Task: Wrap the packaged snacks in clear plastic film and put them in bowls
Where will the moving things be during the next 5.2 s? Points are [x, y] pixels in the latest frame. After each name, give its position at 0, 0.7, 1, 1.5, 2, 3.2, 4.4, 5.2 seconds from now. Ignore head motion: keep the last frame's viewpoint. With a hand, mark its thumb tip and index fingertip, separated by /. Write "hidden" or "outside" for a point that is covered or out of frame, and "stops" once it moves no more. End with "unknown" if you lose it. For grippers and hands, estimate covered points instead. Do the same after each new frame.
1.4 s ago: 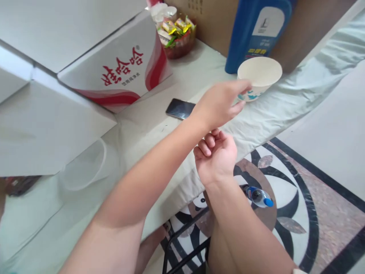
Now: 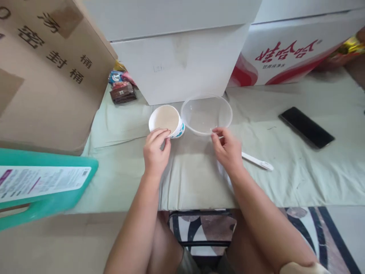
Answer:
white paper cup with teal print: [167, 123] [178, 121] stops
clear plastic bowl: [206, 116] [226, 112] stops
bunch of brown snack packets: [123, 94] [123, 94] [123, 94] [132, 102] [129, 137] [139, 157] [138, 161] [210, 157]
clear plastic film: hidden hidden hidden hidden hidden [139, 157] [138, 161] [211, 161]
pink snack pack: [129, 79] [129, 79] [129, 79] [144, 80] [146, 112] [141, 125] stops
blue snack packet: [116, 77] [116, 77] [116, 77] [114, 84] [109, 114] [118, 127] stops
red snack packet: [119, 86] [119, 86] [121, 89] [123, 93] [119, 127] [127, 141] stops
left hand: [168, 138]/[173, 133] [150, 136]/[148, 139] [141, 134]/[140, 139] [132, 130]/[134, 136] [96, 146]/[97, 151] [189, 154]/[189, 159] [141, 166]/[133, 156] [208, 158]/[204, 148]
right hand: [213, 135]/[212, 134] [199, 156]/[196, 152] [88, 100]/[85, 96] [113, 86]/[121, 80] [111, 117]/[119, 110] [210, 173]/[210, 184] [201, 187]/[207, 195] [250, 165]/[252, 158]

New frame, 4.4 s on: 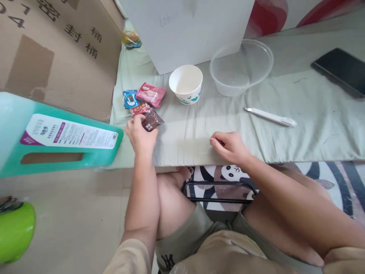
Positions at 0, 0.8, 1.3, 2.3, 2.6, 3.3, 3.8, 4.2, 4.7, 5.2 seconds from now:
bunch of brown snack packets: [152, 121] [216, 103] [214, 124] [219, 117] [208, 108] [220, 120] [229, 127] [227, 128] [227, 126] [224, 122]
clear plastic film: [152, 121] [217, 108] [213, 127] [220, 118] [209, 109] [219, 120] [220, 126] [218, 128] [218, 123] [225, 122]
white utility knife: [271, 117] [268, 116] [257, 120] [239, 127] [236, 128] [267, 106] [273, 106] stops
left hand: [155, 129]/[147, 119] [217, 108]/[214, 106] [214, 122]/[202, 107] [223, 123]/[213, 106] [205, 111]/[190, 99] [216, 127]/[210, 112] [211, 123]/[211, 117] [208, 121]/[203, 114] [199, 117]/[191, 108] [187, 115]/[186, 117]
right hand: [211, 140]/[216, 148] [264, 123]/[266, 115] [257, 122]/[251, 120] [241, 133]/[231, 123] [240, 135]/[227, 126] [267, 119]/[260, 105] [240, 131]/[229, 117] [242, 130]/[234, 127] [257, 124]/[248, 117] [270, 122]/[267, 121]

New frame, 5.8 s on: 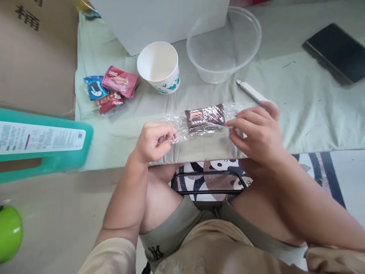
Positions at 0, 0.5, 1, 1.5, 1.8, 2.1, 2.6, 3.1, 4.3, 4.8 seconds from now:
bunch of brown snack packets: [205, 118] [205, 121] [205, 121] [209, 127] [209, 129] [205, 132] [210, 124] [232, 105] [218, 55] [218, 55]
clear plastic film: [201, 124] [205, 133] [209, 140] [204, 134] [204, 134] [204, 134] [206, 136] [207, 137] [206, 135] [196, 115]
left hand: [168, 142]/[163, 146] [174, 138]/[170, 150] [171, 117]/[173, 119] [156, 104]/[154, 104] [175, 112]/[178, 109] [184, 123]/[194, 116] [195, 129]/[197, 120] [196, 127]/[196, 125] [169, 118]/[173, 112] [184, 141]/[191, 140]
right hand: [232, 125]/[225, 127] [230, 146]/[227, 151] [230, 149]/[221, 140] [226, 131]/[218, 118] [212, 136]/[207, 114] [213, 138]/[207, 122] [211, 137]/[211, 115] [229, 115]/[232, 98] [248, 156]/[249, 158] [250, 95]/[250, 102]

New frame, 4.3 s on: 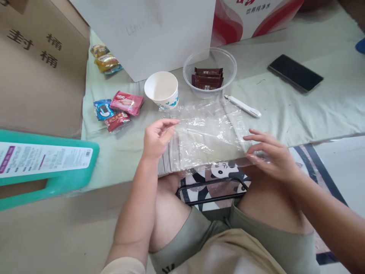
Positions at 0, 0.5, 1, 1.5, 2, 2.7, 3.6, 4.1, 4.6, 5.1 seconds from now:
clear plastic film: [208, 139] [198, 124] [201, 120] [200, 125] [198, 127] [201, 126] [196, 131] [196, 140] [193, 141] [192, 144]
left hand: [175, 128]/[177, 124] [189, 147]/[194, 146] [162, 122]/[159, 130] [170, 128]/[164, 124] [165, 119]/[164, 125] [169, 122]/[161, 118] [166, 124]/[157, 113] [158, 119]/[156, 117] [168, 129]/[165, 118] [162, 123]/[163, 116]
right hand: [246, 153]/[246, 155] [237, 104]/[238, 110] [236, 116]/[233, 126] [232, 117]/[231, 125] [232, 119]/[234, 110] [234, 118]/[236, 109] [219, 125]/[217, 116] [200, 151]/[192, 137] [207, 142]/[200, 126] [194, 132]/[195, 132]

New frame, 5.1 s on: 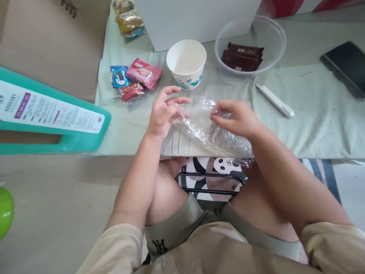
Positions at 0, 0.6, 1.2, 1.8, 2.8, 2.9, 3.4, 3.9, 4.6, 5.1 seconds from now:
clear plastic film: [208, 129] [220, 112] [218, 111] [225, 114] [212, 113] [213, 113] [217, 117] [219, 107] [219, 116] [219, 125]
left hand: [180, 100]/[181, 92] [204, 108]/[205, 106] [208, 106]/[211, 101] [205, 112]/[210, 115] [202, 107]/[195, 101] [204, 110]/[195, 100] [207, 105]/[203, 101] [212, 116]/[209, 108] [201, 106]/[199, 110] [213, 122]/[216, 98]
right hand: [211, 118]/[212, 118] [228, 104]/[231, 104] [224, 110]/[219, 104] [232, 111]/[230, 117] [241, 115]/[233, 115] [240, 111]/[239, 97] [229, 112]/[234, 91] [229, 110]/[230, 111] [242, 107]/[236, 117] [220, 131]/[224, 129]

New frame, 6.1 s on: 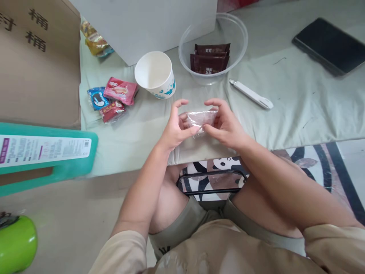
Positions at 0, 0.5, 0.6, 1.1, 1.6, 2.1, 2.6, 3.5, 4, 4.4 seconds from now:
clear plastic film: [201, 120] [141, 73] [152, 65] [156, 80] stops
pink snack pack: [121, 90] [121, 90] [121, 90] [121, 90] [117, 88] [71, 75] [192, 108] [188, 108] [184, 105] [188, 100]
white utility knife: [252, 94] [252, 94] [252, 94] [252, 94] [252, 94] [252, 94] [252, 94] [252, 94] [236, 96] [199, 110]
left hand: [202, 128]/[195, 114] [149, 87]/[137, 88] [152, 75]/[142, 73] [140, 60]/[141, 58] [132, 99]/[123, 86] [66, 85]/[57, 75] [170, 99]/[177, 103] [191, 119]/[190, 112] [190, 117]/[186, 118] [193, 116]/[187, 119]
right hand: [197, 129]/[201, 109] [200, 113]/[200, 111] [201, 113]/[200, 111] [203, 111]/[202, 113] [192, 116]/[193, 118] [192, 118]/[193, 119] [213, 113]/[212, 101] [233, 99]/[243, 86] [238, 94]/[230, 106] [199, 109]/[198, 120]

